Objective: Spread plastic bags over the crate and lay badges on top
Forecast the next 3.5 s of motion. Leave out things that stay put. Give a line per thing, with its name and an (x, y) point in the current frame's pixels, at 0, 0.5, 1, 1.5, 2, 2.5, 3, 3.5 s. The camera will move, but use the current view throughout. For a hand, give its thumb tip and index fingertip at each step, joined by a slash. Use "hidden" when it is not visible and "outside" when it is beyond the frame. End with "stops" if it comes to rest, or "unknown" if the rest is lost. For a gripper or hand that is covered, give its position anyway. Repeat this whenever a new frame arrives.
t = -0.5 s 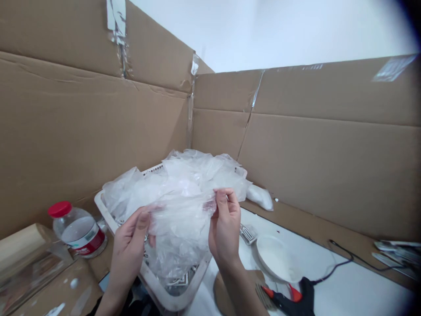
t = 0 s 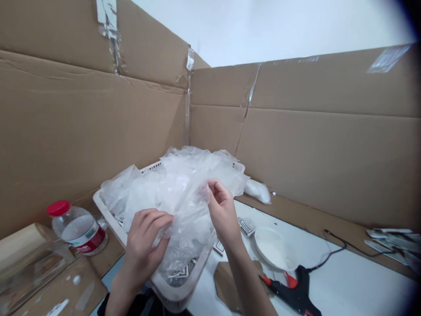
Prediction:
clear plastic bag: (189, 211) (180, 207) (180, 211) (189, 237) (142, 156) (136, 173) stops
clear plastic bag: hidden hidden hidden hidden hidden (191, 189) (207, 169) (231, 170)
left hand: (165, 226)/(173, 221) (156, 206)/(162, 198) (151, 191)/(157, 190) (186, 221)/(189, 222) (127, 146)/(130, 151) (183, 196)/(178, 191) (208, 164)/(203, 166) (226, 156)/(225, 151)
right hand: (204, 183)/(202, 192) (206, 184)/(203, 188) (209, 191)/(220, 162) (200, 208)/(194, 214) (236, 174)/(232, 191) (211, 183)/(207, 194) (205, 178)/(207, 177) (252, 168)/(241, 173)

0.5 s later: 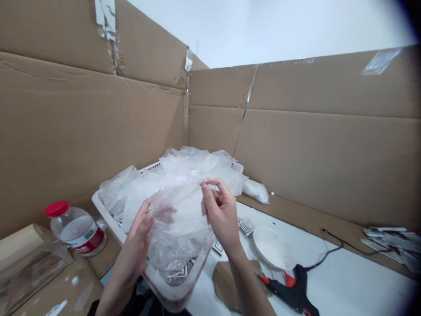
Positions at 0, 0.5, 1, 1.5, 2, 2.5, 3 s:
clear plastic bag: (179, 206) (179, 211) (188, 236) (141, 156) (135, 173) stops
clear plastic bag: hidden hidden hidden hidden (189, 189) (205, 168) (229, 170)
left hand: (155, 205)/(161, 198) (150, 190)/(156, 189) (185, 221)/(187, 221) (126, 146)/(129, 151) (182, 196)/(177, 191) (207, 163)/(201, 165) (224, 156)/(223, 151)
right hand: (204, 184)/(201, 188) (207, 190)/(217, 162) (198, 207)/(193, 213) (234, 173)/(230, 190) (209, 183)/(205, 193) (203, 177)/(206, 177) (250, 168)/(239, 172)

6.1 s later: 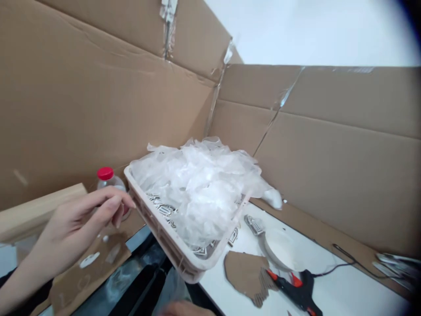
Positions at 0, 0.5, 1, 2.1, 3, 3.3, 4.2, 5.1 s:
clear plastic bag: hidden (253, 113) (254, 143) stops
clear plastic bag: hidden hidden (206, 134) (196, 136) (215, 138) (217, 140) hidden hidden
left hand: (123, 203)/(136, 209) (207, 174)/(204, 167) (209, 133)/(199, 136) (201, 135)/(195, 136) (211, 147)/(202, 153) (218, 187)/(219, 182) (215, 148)/(213, 151) (212, 147)/(215, 148)
right hand: outside (262, 125)/(261, 114) (218, 130)/(210, 136) (213, 132)/(210, 135) (226, 126)/(228, 136) (222, 133)/(221, 133) (243, 134)/(238, 144) (251, 126)/(246, 135)

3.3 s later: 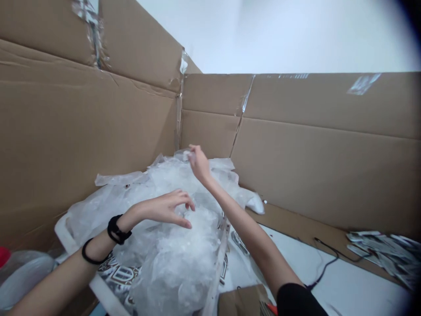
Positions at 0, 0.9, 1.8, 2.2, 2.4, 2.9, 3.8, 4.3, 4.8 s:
clear plastic bag: hidden (196, 174) (195, 162) (182, 150) hidden hidden hidden hidden hidden
clear plastic bag: hidden hidden hidden hidden (179, 177) (175, 177) (184, 175) (214, 134) hidden
left hand: (191, 225)/(193, 214) (179, 176)/(179, 178) (177, 173)/(182, 172) (184, 194)/(180, 191) (175, 174)/(173, 178) (163, 161)/(156, 166) (176, 169)/(176, 173) (182, 193)/(180, 193) (168, 170)/(167, 173)
right hand: (189, 151)/(189, 151) (209, 153)/(206, 164) (216, 141)/(214, 151) (185, 152)/(183, 149) (187, 158)/(177, 159) (187, 174)/(187, 174) (192, 160)/(198, 168) (224, 139)/(222, 141) (193, 157)/(190, 161)

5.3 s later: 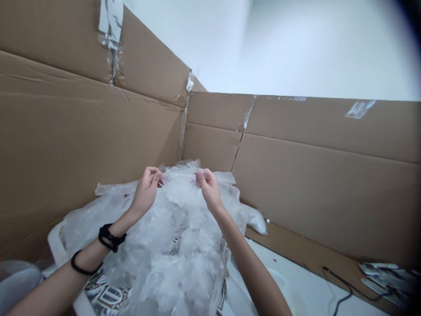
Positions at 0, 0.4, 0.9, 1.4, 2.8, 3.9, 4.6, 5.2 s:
clear plastic bag: (180, 187) (187, 183) (200, 166) hidden hidden hidden hidden hidden
clear plastic bag: hidden hidden hidden (185, 190) (181, 181) hidden hidden hidden
clear plastic bag: hidden hidden hidden hidden hidden (156, 209) (167, 217) (170, 232)
left hand: (160, 171)/(160, 175) (174, 181)/(173, 188) (175, 184)/(176, 192) (180, 187)/(180, 188) (174, 179)/(170, 185) (146, 189)/(155, 189) (142, 194)/(150, 191) (147, 212)/(144, 216)
right hand: (198, 169)/(198, 178) (204, 166)/(199, 174) (212, 162)/(209, 170) (194, 181)/(192, 178) (193, 176)/(197, 180) (164, 204)/(170, 211) (187, 204)/(196, 214) (189, 220)/(194, 211)

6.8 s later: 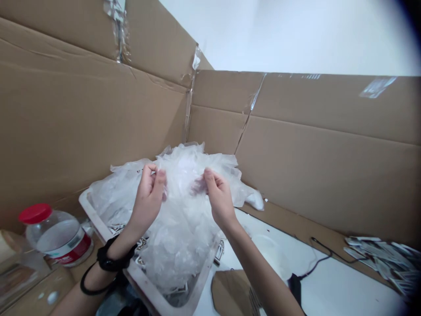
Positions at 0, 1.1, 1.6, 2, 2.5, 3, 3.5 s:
clear plastic bag: hidden hidden (191, 216) (181, 208) (189, 201) (182, 202) (198, 197)
left hand: (166, 170)/(162, 179) (185, 178)/(182, 164) (191, 218)/(186, 216) (174, 189)/(161, 203) (181, 174)/(172, 188) (173, 175)/(163, 185) (183, 180)/(179, 166)

